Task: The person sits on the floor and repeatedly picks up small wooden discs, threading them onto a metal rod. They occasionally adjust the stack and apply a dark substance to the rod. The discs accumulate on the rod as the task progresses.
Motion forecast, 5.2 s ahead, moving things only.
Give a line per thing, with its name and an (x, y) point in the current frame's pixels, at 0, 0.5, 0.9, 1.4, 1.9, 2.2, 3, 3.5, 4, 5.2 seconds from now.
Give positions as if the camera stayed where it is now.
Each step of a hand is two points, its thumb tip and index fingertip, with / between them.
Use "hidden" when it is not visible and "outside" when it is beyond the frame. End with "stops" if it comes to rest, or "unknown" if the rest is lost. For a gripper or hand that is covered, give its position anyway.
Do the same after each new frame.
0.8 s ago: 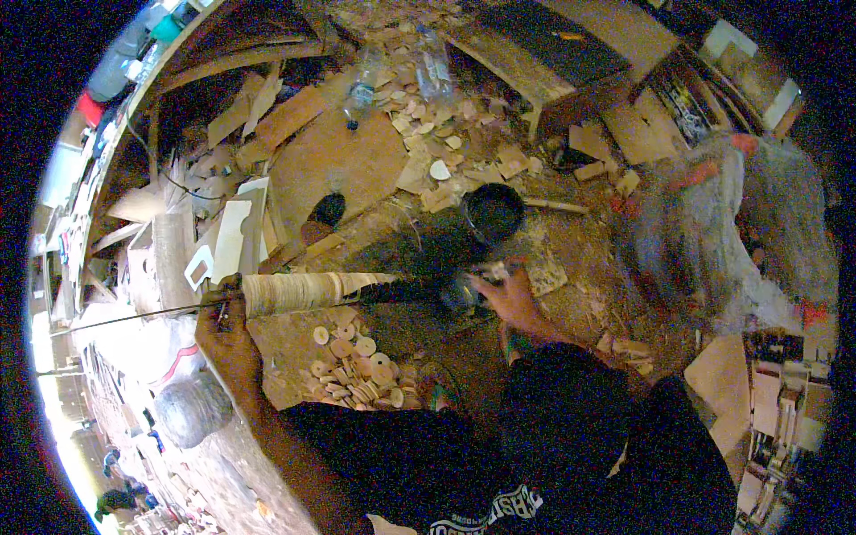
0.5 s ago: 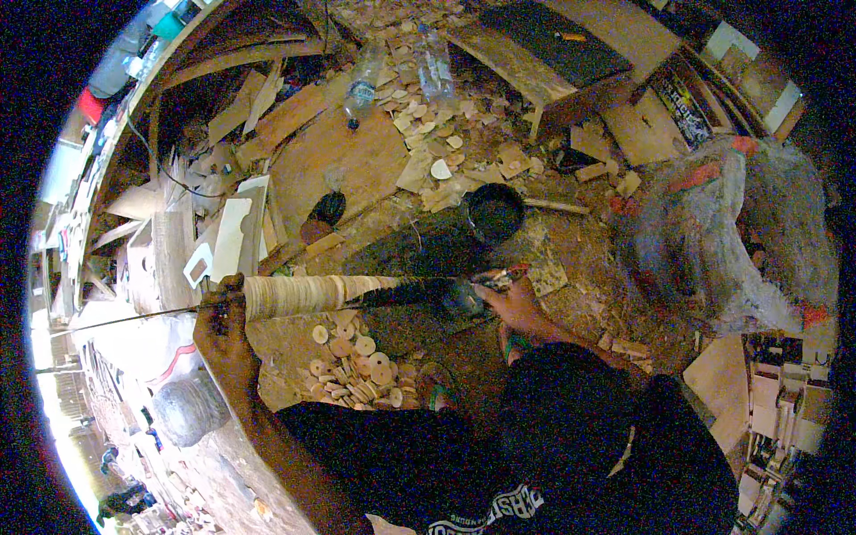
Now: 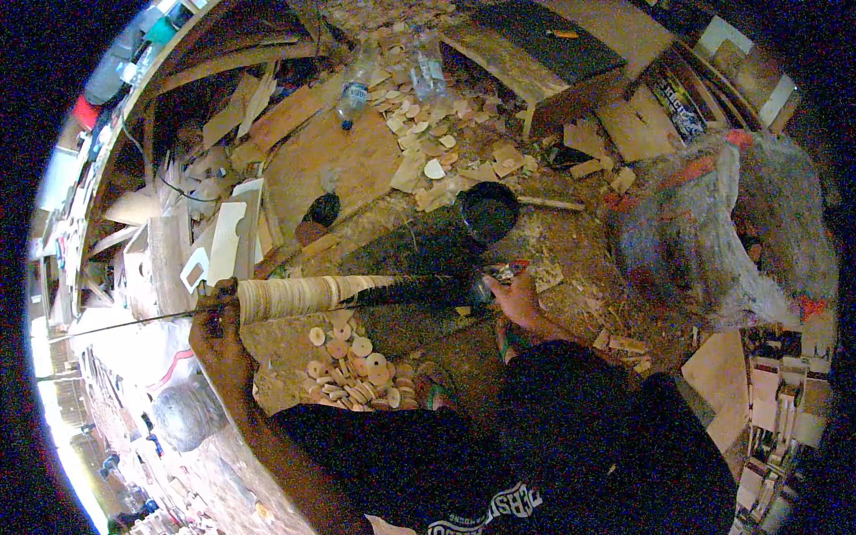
red-handled paintbrush: (490, 273) (484, 262) (491, 276) (490, 271) (493, 265) (499, 291) (497, 273) (498, 276) (505, 273) (514, 187)
right hand: (482, 278)/(488, 266) (471, 263)/(481, 253) (483, 279)/(489, 269) (484, 274)/(492, 264) (481, 269)/(494, 261) (489, 293)/(493, 288) (482, 273)/(490, 264) (485, 278)/(498, 271) (496, 267)/(503, 263) (502, 193)/(522, 194)

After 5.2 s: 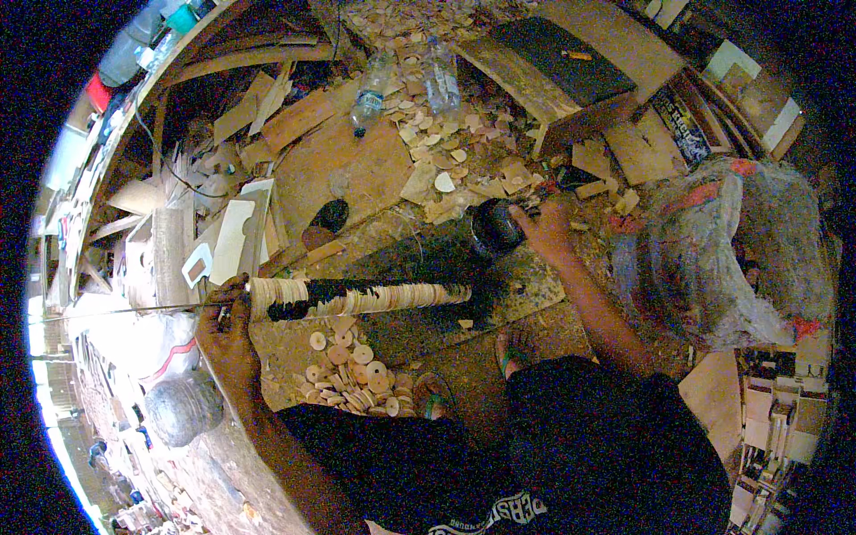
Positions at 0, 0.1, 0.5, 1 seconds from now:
red-handled paintbrush: (523, 205) (525, 209) (486, 220) (444, 270)
right hand: (511, 209)/(530, 211) (518, 211)/(537, 210) (475, 224)/(475, 216) (440, 288)/(442, 275)

